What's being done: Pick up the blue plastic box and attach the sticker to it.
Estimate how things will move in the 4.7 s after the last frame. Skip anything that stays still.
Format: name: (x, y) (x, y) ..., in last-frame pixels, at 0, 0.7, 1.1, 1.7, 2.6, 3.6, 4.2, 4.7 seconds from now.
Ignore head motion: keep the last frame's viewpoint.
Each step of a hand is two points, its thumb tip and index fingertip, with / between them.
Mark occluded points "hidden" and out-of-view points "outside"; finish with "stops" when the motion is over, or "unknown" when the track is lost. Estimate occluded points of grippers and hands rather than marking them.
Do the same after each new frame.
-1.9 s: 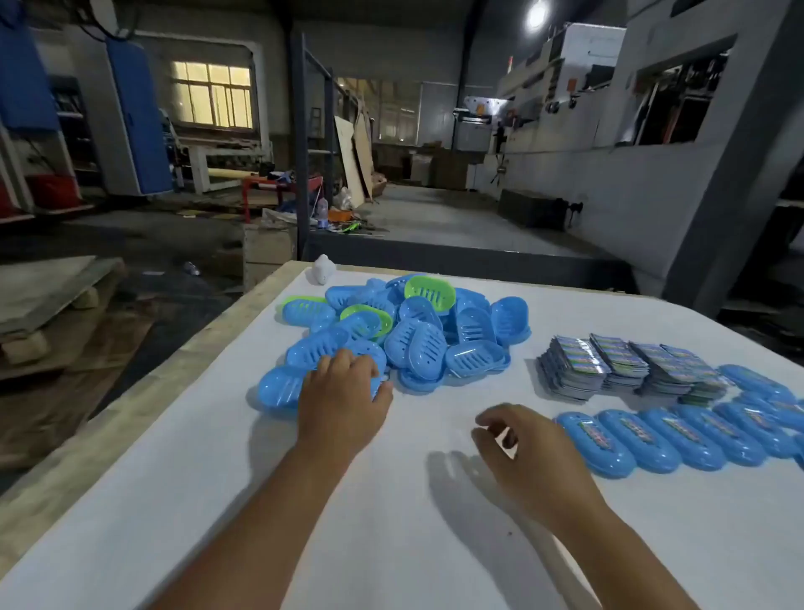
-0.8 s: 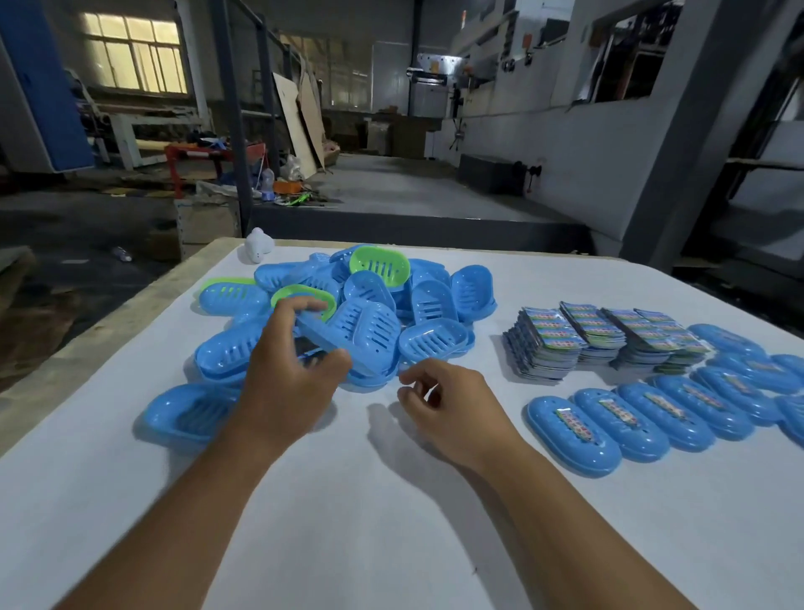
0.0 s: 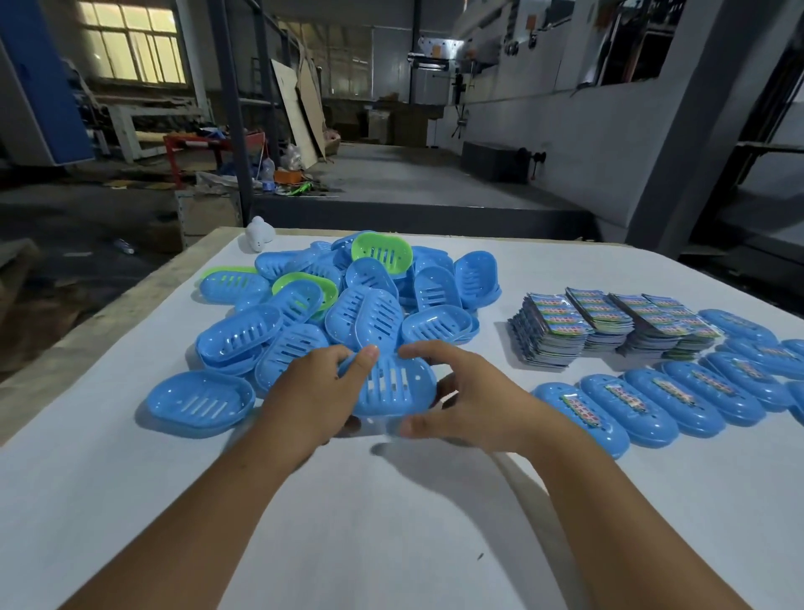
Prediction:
blue plastic soap box: (389, 386) (409, 402) stops
sticker sheet: hidden (551, 306) (554, 307) (354, 341) (408, 390) (393, 403) (318, 435) (313, 471)
small colorful sticker: hidden hidden hidden (341, 322) (406, 352) (423, 358) hidden hidden
small colorful sticker: hidden hidden hidden (351, 336) (409, 376) (394, 382) (332, 407) (312, 419)
small colorful sticker: hidden hidden hidden (361, 347) (413, 398) (397, 406) (329, 425) (311, 438)
small colorful sticker: hidden hidden hidden (371, 359) (417, 422) (400, 431) (329, 446) (317, 457)
left hand: (375, 342)/(362, 377) (414, 418)/(380, 379) (414, 394)/(380, 379) (345, 330)/(348, 354) (376, 354)/(382, 368) (365, 360)/(354, 381) (312, 371)/(284, 391) (319, 361)/(308, 372)
right hand: (398, 426)/(396, 356) (559, 337)/(563, 330) (580, 324)/(563, 337) (383, 382)/(371, 380) (423, 346)/(435, 346) (419, 360)/(445, 383) (415, 370)/(446, 393) (418, 362)/(428, 377)

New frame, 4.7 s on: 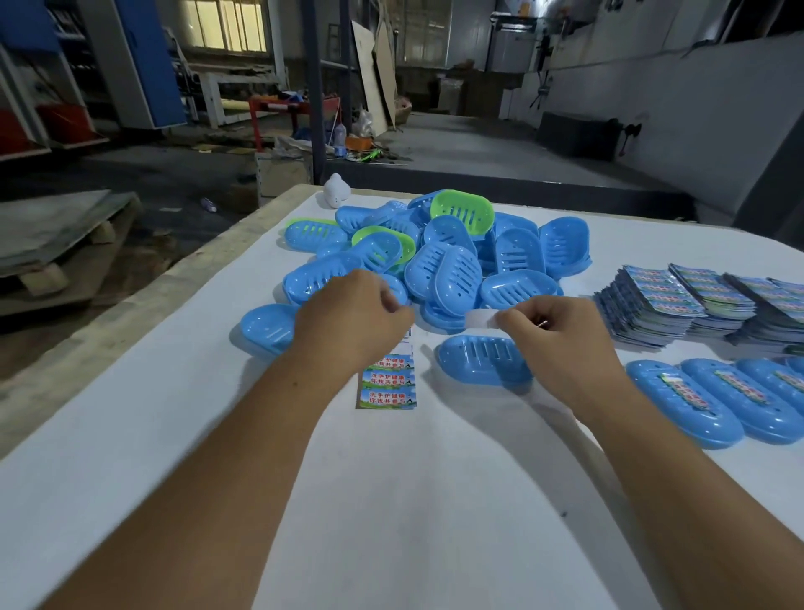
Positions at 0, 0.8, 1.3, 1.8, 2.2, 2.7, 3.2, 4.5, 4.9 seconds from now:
blue plastic soap box: (484, 360) (484, 360) (484, 360) (492, 366) (494, 359) (662, 417) hidden (707, 413) (707, 413)
blue plastic soap box: (270, 328) (270, 328) (270, 328) (270, 328) (270, 328) (270, 328) (270, 328) (475, 323) (484, 335)
small colorful sticker: hidden (490, 316) (495, 342) (491, 351) (497, 351) hidden hidden (702, 399) (702, 399)
left hand: (401, 307)/(390, 317) (474, 304)/(474, 313) (476, 333)/(461, 344) (487, 339)/(457, 333) (466, 321)/(458, 326) (459, 319)/(451, 330) (456, 322)/(446, 330) (436, 295)/(462, 282) (439, 293)/(457, 305)
right hand: (503, 319)/(512, 335) (503, 304)/(506, 325) (514, 333)/(540, 353) (491, 346)/(527, 367) (474, 366)/(459, 321) (603, 393)/(620, 372) (559, 359)/(548, 340) (475, 356)/(481, 285) (479, 354)/(484, 305)

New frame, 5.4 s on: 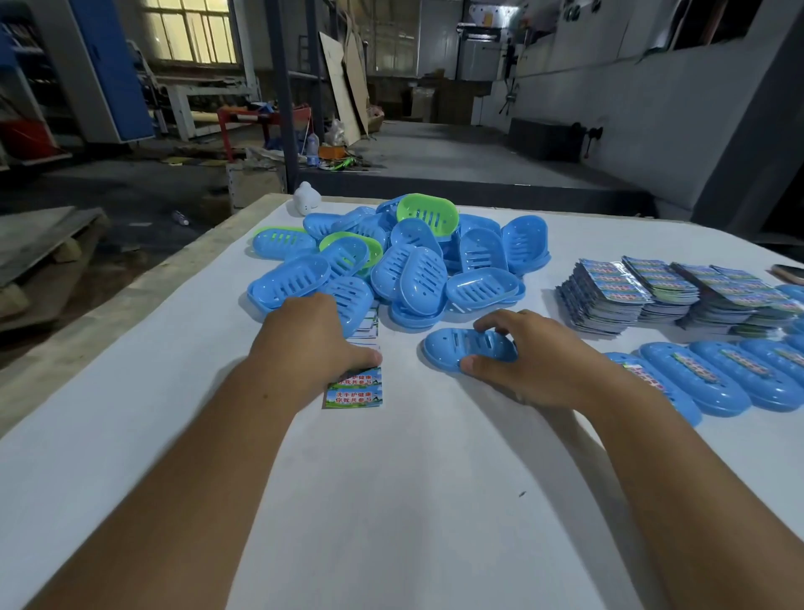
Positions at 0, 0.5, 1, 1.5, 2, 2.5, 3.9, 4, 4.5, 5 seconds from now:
sticker sheet: (356, 375) (435, 341) (452, 340) (440, 344) (431, 341) (380, 370) (359, 356) stops
small colorful sticker: hidden (430, 328) (444, 326) (436, 329) (449, 327) hidden (452, 309) (456, 315) (473, 337) hidden
small colorful sticker: (359, 380) (435, 354) (451, 351) (440, 357) (431, 351) (385, 371) hidden hidden hidden hidden
small colorful sticker: (353, 397) (437, 378) (454, 376) (443, 380) (430, 374) (377, 387) stops
left hand: (384, 357)/(331, 335) (421, 315)/(410, 308) (418, 321)/(416, 299) (431, 325)/(422, 300) (409, 315)/(422, 307) (365, 326)/(366, 331) (441, 295)/(435, 309) (444, 304)/(437, 319) (461, 327)/(449, 336) (459, 324)/(441, 317)
right hand: (460, 359)/(475, 325) (439, 320)/(442, 307) (450, 315)/(456, 299) (430, 325)/(438, 343) (444, 319)/(445, 342) (471, 313)/(472, 330) (469, 301)/(479, 326) (470, 299)/(489, 330) (490, 326)/(512, 349) (465, 334)/(477, 316)

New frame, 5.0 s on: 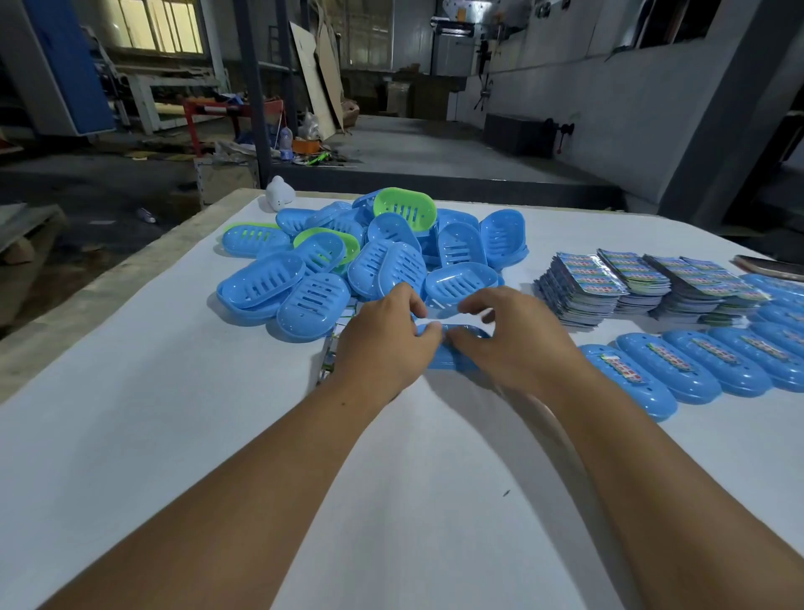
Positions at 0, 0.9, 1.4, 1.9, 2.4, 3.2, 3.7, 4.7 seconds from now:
blue plastic soap box: (452, 348) (604, 390) (616, 385) (629, 379) stops
blue plastic soap box: (313, 304) (313, 304) (321, 292) (338, 262) (442, 356) stops
sticker sheet: (330, 357) (330, 357) (330, 357) (330, 357) (342, 360) (357, 363) (370, 331) (439, 322)
small colorful sticker: hidden hidden (351, 366) (351, 366) (354, 368) (360, 371) (368, 344) (439, 333)
small colorful sticker: (353, 383) (353, 383) (353, 383) (353, 383) (353, 385) (352, 386) (360, 367) (442, 358)
left hand: (440, 321)/(421, 314) (412, 317)/(412, 318) (344, 301)/(306, 278) (359, 278)/(333, 249) (455, 369)/(450, 309) (378, 342)/(331, 314) (395, 318)/(378, 308) (407, 331)/(413, 344)
right hand: (446, 331)/(458, 311) (546, 371)/(544, 324) (481, 339)/(483, 313) (468, 316)/(466, 300) (472, 307)/(472, 298) (467, 308)/(467, 300) (444, 316)/(447, 307) (450, 308)/(457, 288)

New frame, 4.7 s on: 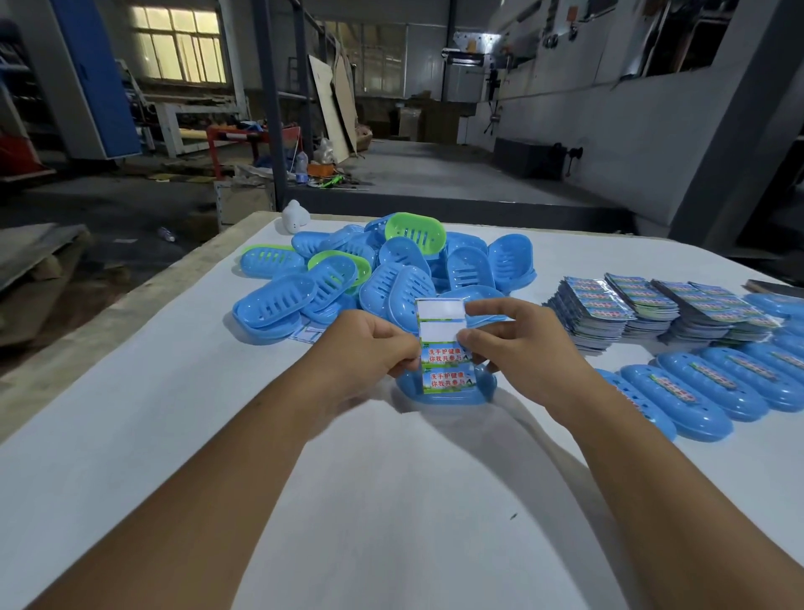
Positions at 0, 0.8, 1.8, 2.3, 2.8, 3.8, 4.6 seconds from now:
blue plastic soap box: (446, 387) (446, 387) (446, 387) (446, 387) (446, 387) (448, 385) (488, 399)
sticker sheet: (445, 346) (440, 343) (376, 362) (331, 375) stops
small colorful sticker: (446, 355) (437, 354) (443, 344) (441, 335) (445, 338) (447, 365) hidden
left hand: (415, 353)/(420, 366) (425, 354)/(429, 362) (441, 345)/(436, 348) (441, 347)/(448, 347) (429, 330)/(431, 346) (443, 361)/(416, 372) (407, 331)/(400, 341)
right hand: (457, 331)/(464, 311) (441, 347)/(450, 371) (458, 342)/(469, 359) (442, 340)/(446, 363) (461, 334)/(489, 360) (450, 355)/(485, 374) (443, 384)/(464, 361)

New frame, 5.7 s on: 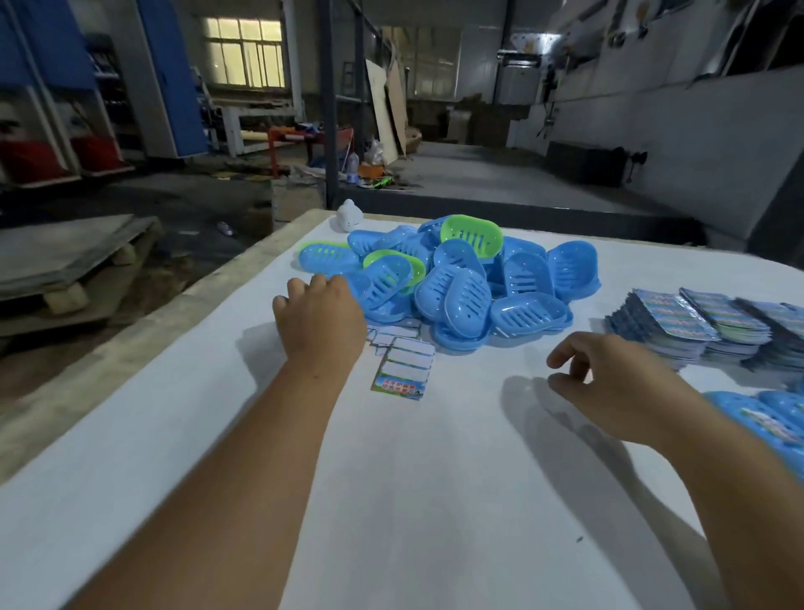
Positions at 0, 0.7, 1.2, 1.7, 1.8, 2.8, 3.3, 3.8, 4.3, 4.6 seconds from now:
blue plastic soap box: (314, 287) (465, 314) (493, 371) (501, 377) (501, 377) stops
sticker sheet: (404, 369) (404, 369) (404, 369) (404, 369) (404, 369) (437, 380) (455, 347) (533, 335) (544, 332) (540, 342)
small colorful sticker: (398, 387) (398, 387) (398, 387) (398, 387) (398, 387) (408, 390) (419, 375) (497, 364) (507, 353) (496, 352)
left hand: (343, 296)/(339, 289) (444, 280)/(455, 284) (456, 312)/(457, 333) (423, 317)/(421, 311) (430, 322)/(432, 317) (430, 364)/(400, 335) (454, 343)/(440, 323) (479, 330)/(483, 344) (493, 344)/(488, 360) (493, 348)/(493, 358)
right hand: (554, 374)/(550, 364) (506, 358)/(517, 285) (497, 396)/(503, 343) (506, 391)/(517, 353) (506, 391)/(517, 353) (511, 367)/(518, 343) (505, 356)/(509, 340) (513, 340)/(522, 320) (520, 333)/(534, 325) (495, 342)/(501, 359)

